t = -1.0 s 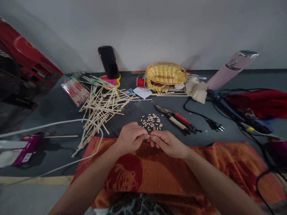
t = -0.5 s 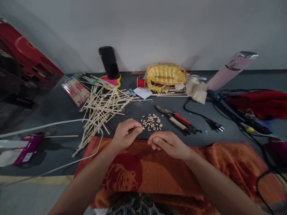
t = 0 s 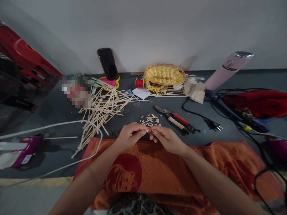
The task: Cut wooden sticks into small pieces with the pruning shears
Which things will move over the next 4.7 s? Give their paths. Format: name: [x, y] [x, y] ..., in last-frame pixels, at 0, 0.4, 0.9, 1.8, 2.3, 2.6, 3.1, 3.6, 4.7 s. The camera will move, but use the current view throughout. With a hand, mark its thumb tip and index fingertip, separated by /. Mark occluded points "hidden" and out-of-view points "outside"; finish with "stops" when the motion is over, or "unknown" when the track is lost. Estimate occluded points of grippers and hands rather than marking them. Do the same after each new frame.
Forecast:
pruning shears with red and white handles: [173, 118] [173, 118] [173, 118] [173, 117] [170, 114] [158, 122] stops
short wooden stick: [145, 130] [142, 129] [145, 131] [136, 126] [133, 123] [127, 121] stops
left hand: [145, 131]/[148, 131] [144, 130]/[147, 129] [149, 133]/[152, 135] [144, 129]/[144, 128] [140, 125]/[141, 124] [135, 121]/[134, 121] stops
right hand: [154, 131]/[148, 133] [158, 126]/[152, 123] [153, 134]/[146, 129] [172, 122]/[174, 121] [167, 122]/[167, 118] [164, 129]/[157, 125] [165, 127]/[157, 122] stops

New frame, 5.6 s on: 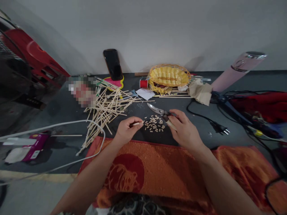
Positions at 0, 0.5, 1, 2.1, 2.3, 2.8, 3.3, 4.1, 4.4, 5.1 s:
pruning shears with red and white handles: [168, 119] [177, 115] [178, 115] [178, 117] [178, 116] [177, 115] [162, 124] [170, 121] [160, 124] [160, 123]
short wooden stick: [137, 124] [141, 127] [144, 125] [143, 124] [143, 123] [141, 122] [138, 121] [140, 121] [136, 121] [137, 122]
left hand: [142, 124]/[143, 124] [143, 127]/[145, 124] [145, 127]/[149, 126] [145, 125]/[147, 124] [144, 125]/[147, 124] [142, 123]/[144, 122] [140, 122]/[142, 121] [142, 123]/[144, 123] [140, 122]/[141, 121] [141, 123]/[143, 123]
right hand: [173, 124]/[167, 119] [176, 121]/[176, 115] [174, 119]/[175, 115] [179, 124]/[183, 121] [180, 121]/[181, 122] [172, 127]/[169, 122] [168, 133]/[161, 127] [171, 129]/[163, 121] [169, 135]/[158, 125] [167, 131]/[159, 123]

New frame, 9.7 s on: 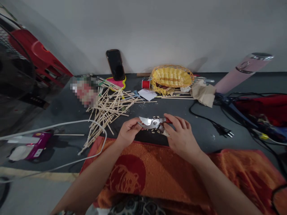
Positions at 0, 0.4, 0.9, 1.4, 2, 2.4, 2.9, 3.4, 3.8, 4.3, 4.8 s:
pruning shears with red and white handles: [163, 125] [163, 125] [175, 115] [181, 116] [182, 118] stops
short wooden stick: [139, 124] [140, 124] [143, 125] [145, 125] [145, 123] [144, 122] [146, 126] [153, 134] [153, 136] stops
left hand: [143, 124]/[145, 127] [144, 124]/[145, 127] [144, 126]/[147, 128] [145, 126]/[148, 123] [145, 124]/[147, 122] [144, 123]/[147, 121] [148, 127]/[149, 126] [155, 135]/[154, 137] [154, 135]/[153, 139] stops
right hand: [170, 133]/[163, 125] [169, 132]/[163, 125] [178, 125]/[174, 117] [179, 122]/[180, 117] [167, 129]/[160, 125] [166, 128]/[162, 126] [164, 127]/[159, 128] [159, 136]/[156, 132] [157, 138]/[154, 135] [159, 138]/[155, 138] [159, 139]/[157, 142]

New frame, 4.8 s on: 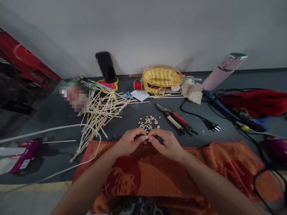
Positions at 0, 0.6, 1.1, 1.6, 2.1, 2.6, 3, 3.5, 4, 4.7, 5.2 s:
pruning shears with red and white handles: [173, 116] [173, 116] [173, 116] [173, 116] [173, 116] [173, 116] [173, 116] [173, 116] [172, 115] [156, 122] [154, 123]
short wooden stick: [147, 137] [147, 135] [146, 134] [147, 135] [140, 126] [140, 125] [140, 126] [141, 130] [135, 124] [127, 120] [128, 121]
left hand: [147, 136]/[146, 141] [147, 135]/[146, 139] [146, 134]/[145, 136] [147, 135]/[145, 136] [141, 127]/[140, 127] [141, 127]/[140, 127] [143, 128]/[143, 128] [145, 132]/[144, 136] [140, 126]/[139, 128] [132, 122]/[132, 124] [134, 123]/[132, 124]
right hand: [151, 138]/[149, 141] [149, 137]/[148, 137] [150, 136]/[148, 136] [150, 135]/[148, 137] [156, 127]/[155, 128] [153, 124]/[150, 123] [154, 124]/[151, 125] [159, 127]/[156, 122] [174, 118]/[176, 121] [163, 129]/[156, 124] [162, 129]/[154, 124]

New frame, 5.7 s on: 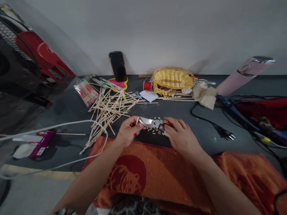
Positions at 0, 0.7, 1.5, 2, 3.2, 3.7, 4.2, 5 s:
pruning shears with red and white handles: [164, 126] [164, 126] [163, 129] [182, 119] [182, 121] stops
short wooden stick: [137, 121] [137, 120] [137, 121] [144, 126] [154, 134] stops
left hand: [143, 124]/[141, 124] [143, 123]/[141, 123] [143, 124]/[141, 123] [150, 129]/[149, 130] [157, 136]/[156, 137] [156, 137]/[156, 140] [156, 136]/[153, 135] [154, 135]/[153, 136]
right hand: [171, 132]/[163, 128] [171, 133]/[163, 127] [169, 135]/[160, 130] [180, 124]/[181, 119] [159, 136]/[157, 137] [158, 138]/[157, 138] [158, 136]/[156, 138] [158, 136]/[156, 137]

